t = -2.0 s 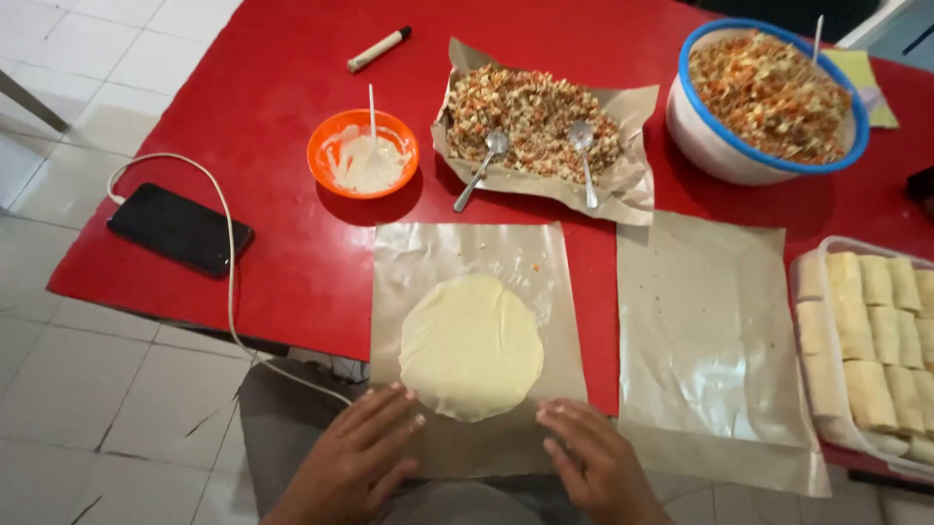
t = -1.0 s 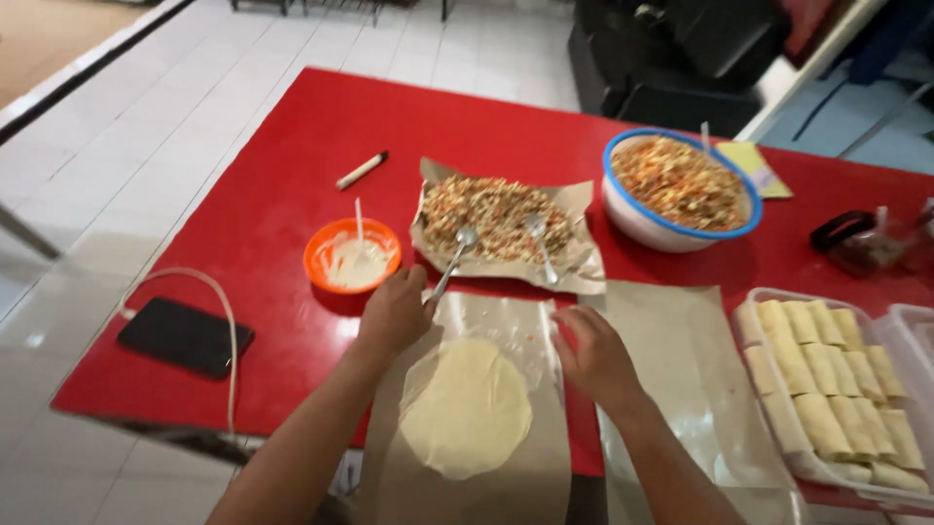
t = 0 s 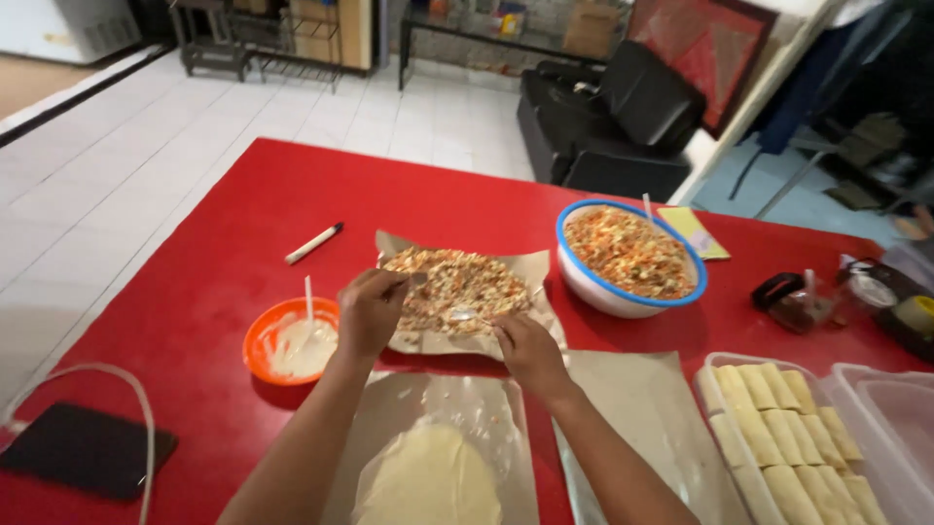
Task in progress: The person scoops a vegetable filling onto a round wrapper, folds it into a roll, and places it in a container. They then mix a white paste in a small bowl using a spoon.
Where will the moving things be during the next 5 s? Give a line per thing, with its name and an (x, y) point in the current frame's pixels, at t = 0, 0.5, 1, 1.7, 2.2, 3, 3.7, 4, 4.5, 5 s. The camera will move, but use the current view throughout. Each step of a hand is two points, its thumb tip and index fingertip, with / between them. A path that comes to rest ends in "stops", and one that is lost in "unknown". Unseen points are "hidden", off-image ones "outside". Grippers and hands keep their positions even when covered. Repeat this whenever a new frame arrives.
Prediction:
metal spoon with darker handle: (406, 283) (397, 306) (413, 307) (421, 307) (437, 309) (437, 318) (419, 303) (418, 305) (408, 297) (404, 295)
shiny metal spoon: (482, 319) (481, 327) (539, 342) (544, 334) (518, 309) (474, 297) (531, 302) (514, 320) (496, 328) (451, 326)
left hand: (409, 286)/(407, 282) (390, 318)/(390, 314) (407, 327)/(415, 318) (406, 331)/(419, 318) (425, 340)/(437, 326) (419, 349)/(442, 330) (407, 329)/(419, 312) (408, 327)/(419, 311) (401, 323)/(410, 307) (395, 322)/(402, 304)
right hand: (495, 327)/(492, 325) (497, 332)/(492, 324) (557, 344)/(556, 339) (546, 333)/(546, 334) (534, 319)/(527, 313) (486, 308)/(484, 300) (541, 316)/(544, 316) (509, 338)/(509, 338) (496, 340)/(498, 338) (465, 333)/(461, 339)

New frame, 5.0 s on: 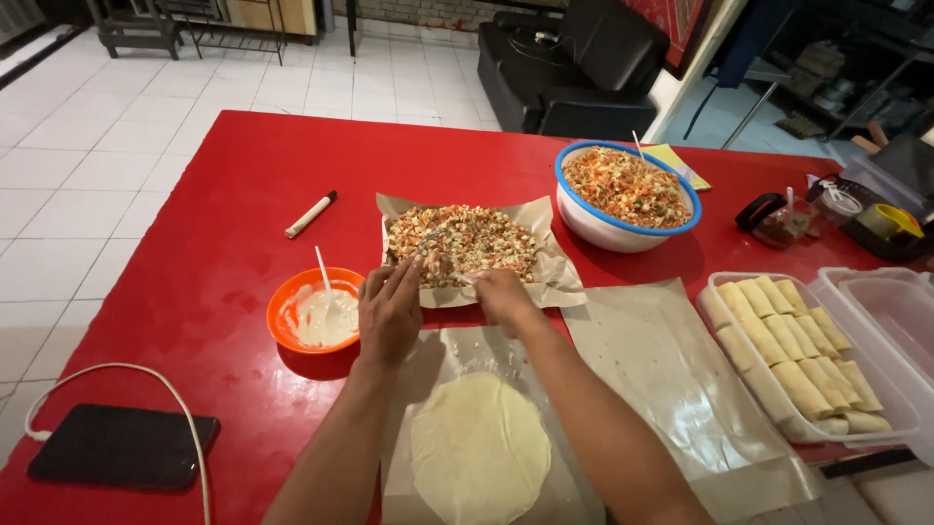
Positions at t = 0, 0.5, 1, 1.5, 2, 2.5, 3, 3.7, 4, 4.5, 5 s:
metal spoon with darker handle: (422, 249) (422, 244) (435, 262) (421, 255) (410, 243) (406, 236) (407, 237) (419, 237) (420, 239) (419, 238) (427, 248)
shiny metal spoon: (466, 279) (544, 200) (536, 265) (503, 283) (457, 288) (499, 291) (539, 446) (562, 444) (514, 476) (556, 374) (534, 227)
left hand: (415, 278)/(420, 259) (414, 277)/(420, 257) (429, 283)/(436, 268) (415, 277)/(421, 259) (407, 275)/(410, 254) (402, 274)/(404, 250) (402, 274)/(399, 252) (406, 273)/(408, 253) (409, 274)/(410, 254) (407, 275)/(411, 252) (420, 278)/(427, 259)
right hand: (478, 285)/(474, 292) (557, 226)/(548, 200) (545, 277)/(541, 269) (501, 313)/(507, 291) (449, 299)/(447, 308) (499, 288)/(514, 296) (567, 465)/(538, 452) (594, 466)/(576, 456) (558, 505)/(541, 482) (580, 389)/(567, 392) (541, 239)/(542, 238)

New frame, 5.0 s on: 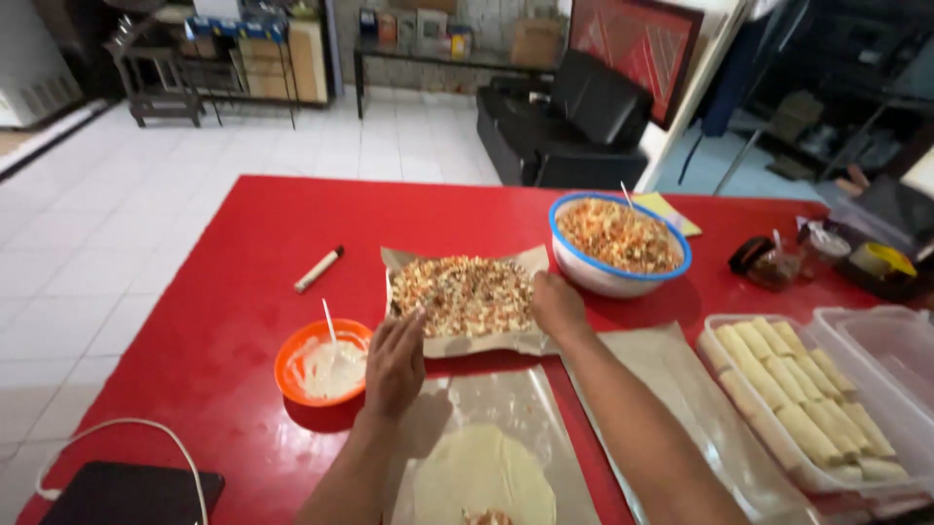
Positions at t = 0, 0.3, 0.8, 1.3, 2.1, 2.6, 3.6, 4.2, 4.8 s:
metal spoon with darker handle: (428, 302) (428, 300) (412, 297) (401, 295) outside outside outside outside (467, 522)
shiny metal spoon: (531, 277) (500, 282) (467, 300) (557, 316) (539, 503) (528, 482) (509, 517) (558, 522) outside
left hand: (421, 331)/(428, 313) (421, 331)/(426, 313) (401, 328)/(406, 307) (395, 326)/(397, 305) outside outside outside outside outside
right hand: (538, 288)/(540, 287) (503, 297)/(505, 298) (466, 335)/(471, 334) (580, 326)/(569, 318) (564, 471)/(543, 486) (543, 465)/(525, 478) (529, 515)/(513, 514) (594, 508)/(575, 515) outside

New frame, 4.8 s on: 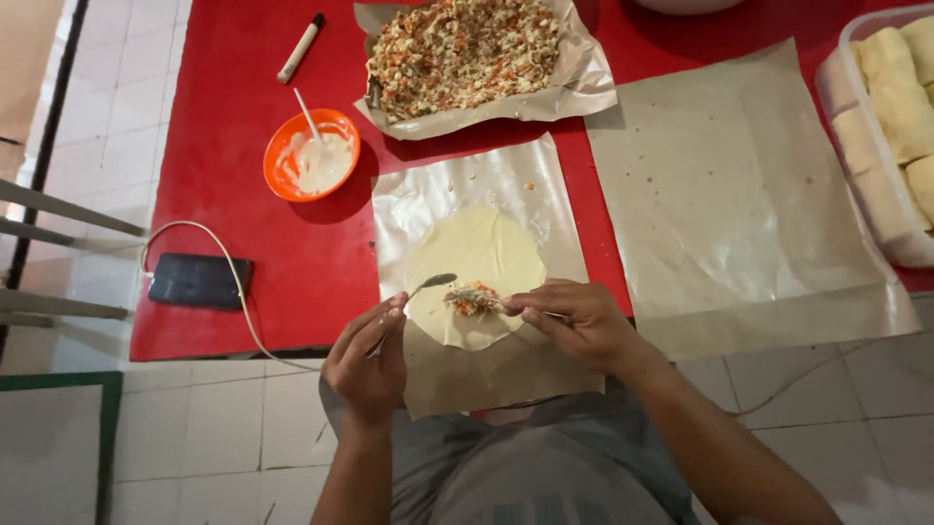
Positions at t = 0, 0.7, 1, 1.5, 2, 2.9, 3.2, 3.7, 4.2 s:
metal spoon with darker handle: (413, 292) (418, 288) (385, 312) (335, 339) (351, 335) (433, 306) (394, 309) (413, 293) (393, 301)
shiny metal spoon: (499, 303) (554, 201) (556, 38) (452, 71) (492, 101) (527, 200) (531, 277) (555, 264) (534, 252)
left hand: (397, 314)/(403, 309) (403, 326)/(398, 323) (372, 366)/(358, 357) (324, 378)/(310, 367) (329, 376)/(319, 373) (426, 349)/(419, 345) (372, 357)/(364, 355) (380, 331)/(377, 323) (363, 337)/(361, 333)
right hand: (526, 311)/(506, 303) (590, 198)/(568, 205) (555, 24)/(559, 23) (439, 105)/(445, 98) (511, 61)/(492, 79) (558, 194)/(529, 200) (555, 272)/(534, 280) (593, 270)/(575, 265) (549, 282)/(532, 270)

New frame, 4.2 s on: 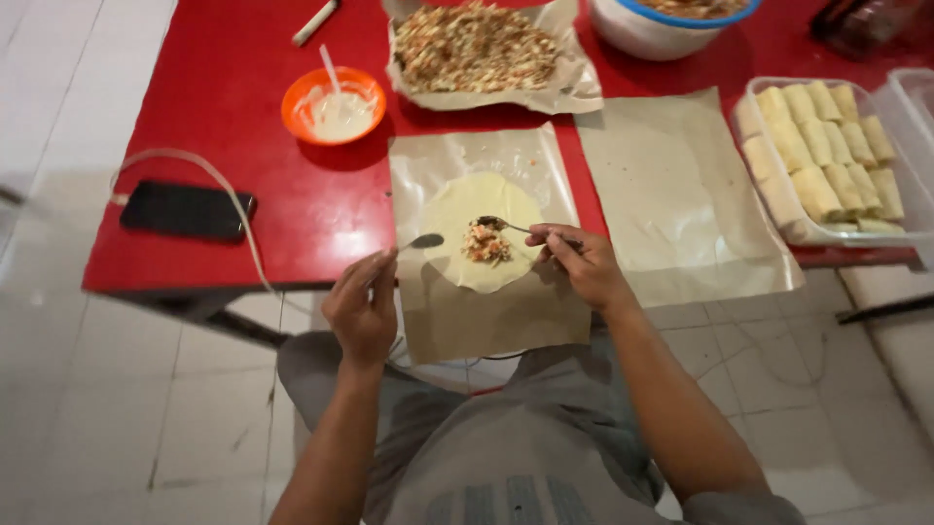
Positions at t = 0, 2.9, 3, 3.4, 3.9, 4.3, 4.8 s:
round pale yellow wrapper: (482, 230) (482, 230) (482, 230) (478, 247) (480, 255) (473, 249) (462, 238)
metal spoon with darker handle: (404, 246) (492, 70) stops
shiny metal spoon: (520, 229) (534, 86) stops
left hand: (391, 261)/(393, 255) (554, 308)/(555, 293) (529, 282)/(558, 270) (534, 229)/(556, 234) (530, 239)/(528, 246) (514, 228)/(518, 231) (416, 227)/(431, 226)
right hand: (551, 235)/(534, 228) (653, 337)/(643, 326) (641, 351)/(641, 330) (560, 306)/(557, 293) (538, 290)/(530, 270) (502, 292)/(501, 273) (489, 318)/(484, 301)

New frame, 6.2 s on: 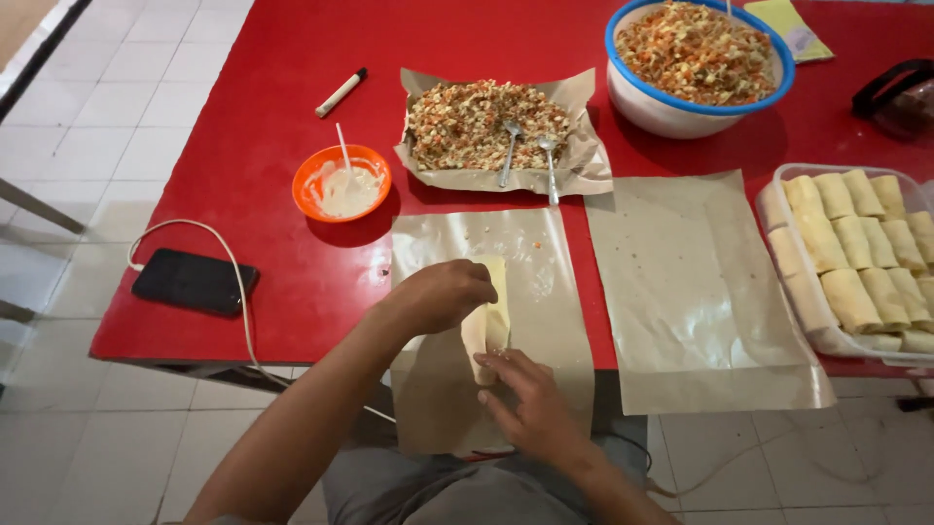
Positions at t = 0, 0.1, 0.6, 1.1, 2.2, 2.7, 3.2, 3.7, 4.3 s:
left hand: (470, 298)/(489, 303) (474, 299)/(496, 303) (349, 218)/(380, 211) (413, 301)/(430, 290) (391, 307)/(396, 293) (385, 309)/(383, 301) (388, 309)/(389, 297) (378, 304)/(382, 294) (378, 307)/(382, 294)
right hand: (484, 395)/(475, 359) (485, 398)/(476, 365) (532, 344)/(515, 336) (485, 302)/(505, 311) (440, 238)/(434, 224) (367, 238)/(350, 215) (468, 252)/(454, 244) (542, 269)/(508, 271) (541, 255)/(507, 253)

